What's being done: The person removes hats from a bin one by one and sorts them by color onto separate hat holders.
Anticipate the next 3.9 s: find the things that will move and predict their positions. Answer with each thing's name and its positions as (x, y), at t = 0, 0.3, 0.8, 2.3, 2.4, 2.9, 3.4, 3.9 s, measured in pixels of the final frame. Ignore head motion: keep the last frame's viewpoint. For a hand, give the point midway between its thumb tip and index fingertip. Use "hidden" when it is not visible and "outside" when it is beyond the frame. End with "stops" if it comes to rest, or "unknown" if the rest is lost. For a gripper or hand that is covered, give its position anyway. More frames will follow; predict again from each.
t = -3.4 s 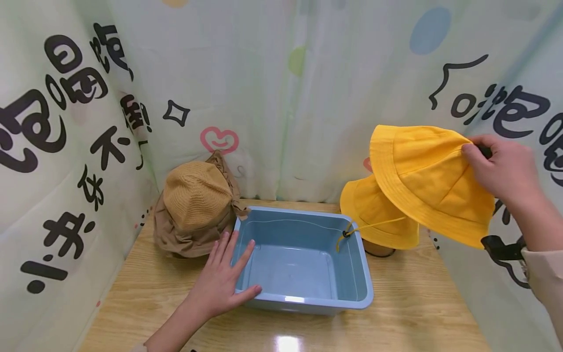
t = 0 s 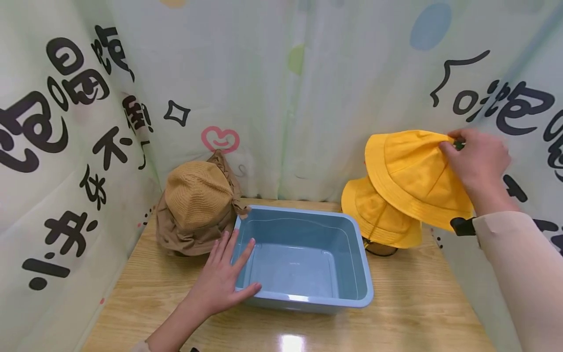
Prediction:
yellow bucket hat with green sprout: (420, 176) (391, 198) (388, 200) (390, 200) (390, 199) (388, 204) (388, 205) hidden
right hand: (443, 144) (406, 168) (398, 171) (420, 173) (420, 172) (418, 179) (418, 183) unknown

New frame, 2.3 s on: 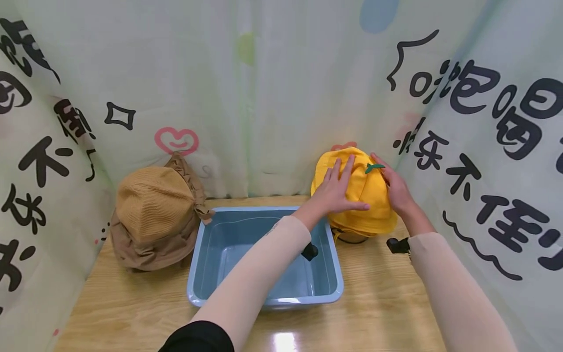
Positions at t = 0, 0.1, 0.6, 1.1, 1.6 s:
left hand: (367, 180) (367, 180) (358, 186) (353, 189) unknown

